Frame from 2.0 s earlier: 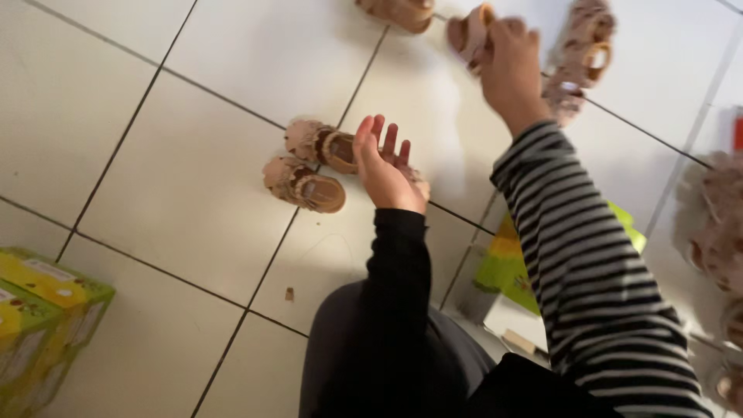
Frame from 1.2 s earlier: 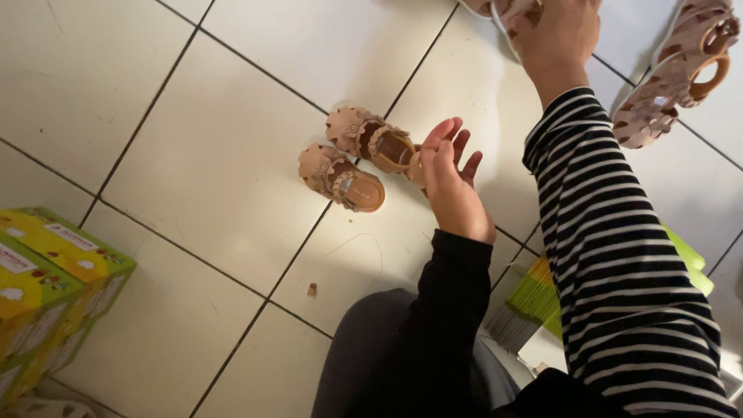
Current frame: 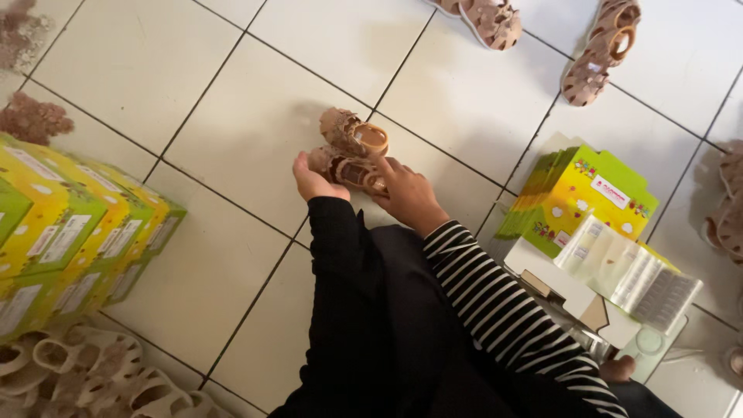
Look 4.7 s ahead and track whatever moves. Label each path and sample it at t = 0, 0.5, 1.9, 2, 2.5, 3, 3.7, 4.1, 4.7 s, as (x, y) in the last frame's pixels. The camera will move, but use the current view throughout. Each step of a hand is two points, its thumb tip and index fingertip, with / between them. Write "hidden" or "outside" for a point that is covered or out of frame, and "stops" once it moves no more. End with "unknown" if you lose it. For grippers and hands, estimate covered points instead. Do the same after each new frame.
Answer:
pink toddler sandal: (371, 178) (374, 179) (403, 192) stops
pink toddler sandal with flower: hidden hidden (738, 198) (738, 198) (738, 198) (738, 198) (730, 203) (666, 320) (594, 282)
white sticker sheet: (627, 273) (627, 273) (639, 282) (644, 283) (658, 306) (693, 333) outside stops
stack of flat green-yellow shoe boxes: (580, 207) (580, 207) (545, 194) (549, 197) (538, 199) (553, 206) (578, 220) stops
left hand: (296, 158)/(303, 151) (293, 151)/(302, 145) (508, 248)/(475, 182) (512, 247)/(482, 179) (516, 255)/(476, 191) (522, 267)/(493, 199) (571, 262)/(576, 219) (602, 353)/(635, 284) (552, 257)/(566, 248)
right hand: (368, 195)/(375, 153) (369, 195)/(377, 162) (523, 270)/(561, 220) (519, 268)/(562, 218) (533, 284)/(563, 219) (548, 297)/(581, 235) (695, 223)/(736, 204) (714, 334)/(672, 307) (627, 295)/(593, 287)

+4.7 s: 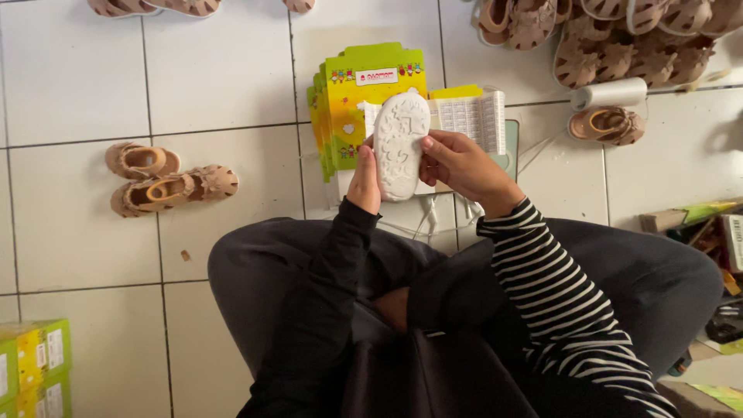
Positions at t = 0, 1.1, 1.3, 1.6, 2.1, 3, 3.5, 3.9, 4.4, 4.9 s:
pink toddler sandal with flower: (401, 145) (376, 148) (376, 148) (378, 148) (375, 147) (384, 150) (379, 154) stops
left hand: (362, 149)/(384, 131) (345, 139)/(380, 124) (346, 140)/(381, 126) (348, 140)/(381, 125) (345, 137)/(380, 123) (352, 140)/(383, 124) (351, 148)/(386, 131) stops
right hand: (422, 138)/(404, 150) (440, 140)/(455, 126) (441, 140)/(455, 127) (440, 140)/(451, 125) (438, 143)/(446, 125) (415, 166)/(395, 142) (424, 172)/(388, 157) (428, 168)/(389, 156) (427, 168)/(391, 160) (424, 166)/(393, 163)

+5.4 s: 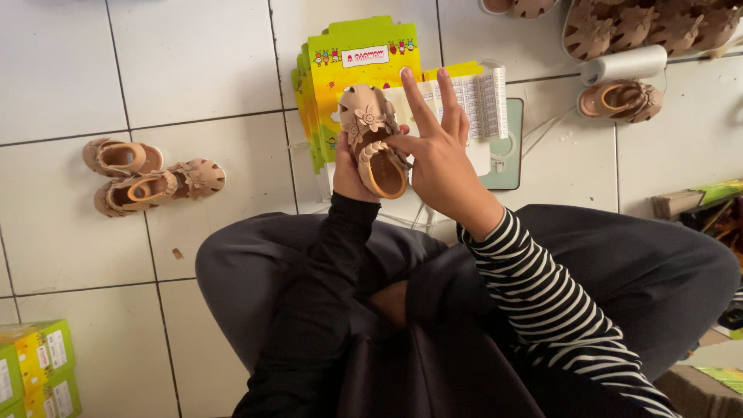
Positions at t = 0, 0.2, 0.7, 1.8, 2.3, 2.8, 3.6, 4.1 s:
pink toddler sandal with flower: (373, 140) (374, 140) (373, 139) (373, 140) (377, 142) (358, 133) (342, 131) (376, 142)
left hand: (339, 131)/(384, 114) (339, 132)/(381, 114) (340, 131)/(373, 111) (338, 129)/(372, 112) (344, 126)/(386, 114) (320, 128)/(367, 103) (299, 140)/(339, 102) (338, 155)/(366, 130)
right hand: (418, 154)/(390, 150) (420, 157)/(390, 153) (395, 152)/(399, 156) (418, 153)/(394, 155) (424, 158)/(395, 161) (401, 173)/(402, 171) (416, 169)/(406, 168) (404, 175)/(399, 163)

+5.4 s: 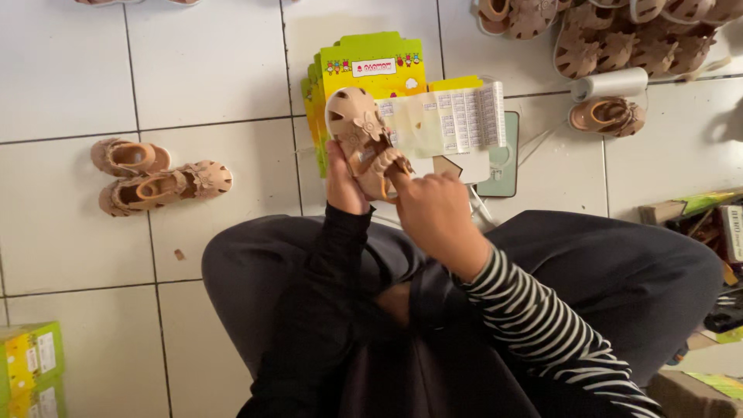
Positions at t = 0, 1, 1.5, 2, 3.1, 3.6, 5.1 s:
pink toddler sandal with flower: (366, 142) (393, 121) (401, 108) outside outside outside hidden
pink toddler sandal with flowers: hidden hidden outside outside outside (509, 4) (369, 136)
left hand: (326, 139)/(362, 120) (330, 147)/(358, 110) (339, 123)/(363, 105) (287, 87)/(298, 76) (283, 91)/(291, 84) (350, 112)/(361, 102) (355, 159)/(358, 131)
right hand: (402, 195)/(396, 176) (430, 137)/(422, 140) (454, 125)/(433, 109) outside outside (533, 30)/outside (443, 138)/(445, 117)

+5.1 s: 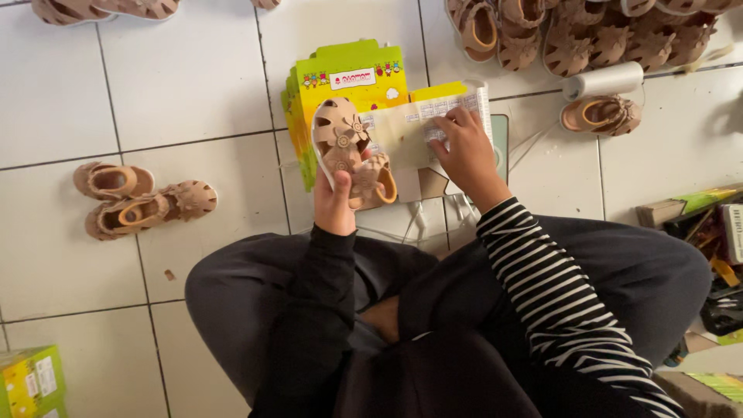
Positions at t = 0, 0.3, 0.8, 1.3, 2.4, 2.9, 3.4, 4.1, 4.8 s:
pink toddler sandal with flowers: (352, 153) (361, 152) (363, 153) (370, 157) (370, 156) (367, 152) (368, 154) (362, 151) (354, 148)
left hand: (339, 176)/(344, 144) (347, 170)/(355, 142) (350, 170)/(359, 145) (325, 160)/(374, 141) (335, 163)/(369, 144) (333, 159)/(376, 140) (337, 161)/(372, 142) (329, 159)/(369, 142) (322, 155)/(361, 140)
right hand: (433, 145)/(435, 123) (433, 145)/(437, 126) (434, 133)/(440, 127) (423, 135)/(438, 113) (396, 172)/(379, 158) (406, 165)/(384, 157) (399, 168)/(382, 156) (394, 173)/(381, 164) (396, 166)/(366, 156)

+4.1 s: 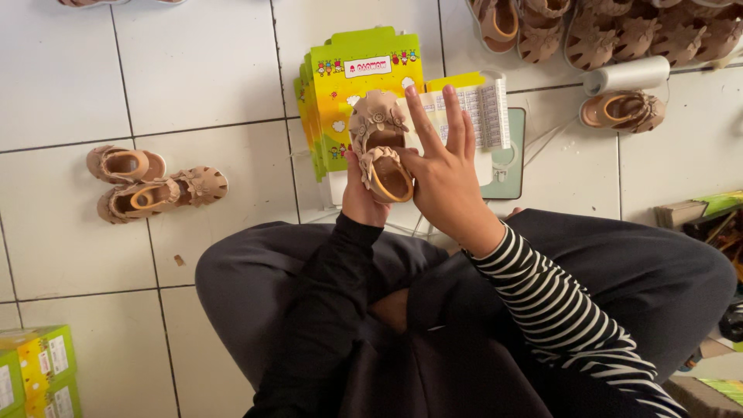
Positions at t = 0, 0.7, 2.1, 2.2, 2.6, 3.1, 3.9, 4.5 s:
pink toddler sandal with flowers: (382, 145) (374, 142) outside stops
left hand: (344, 152)/(386, 137) (338, 148)/(378, 134) (282, 88)/(304, 73) (277, 88)/(301, 73) (274, 86)/(299, 70) (268, 87)/(295, 73) stops
right hand: (413, 169)/(400, 159) (414, 162)/(385, 150) outside outside outside outside outside outside

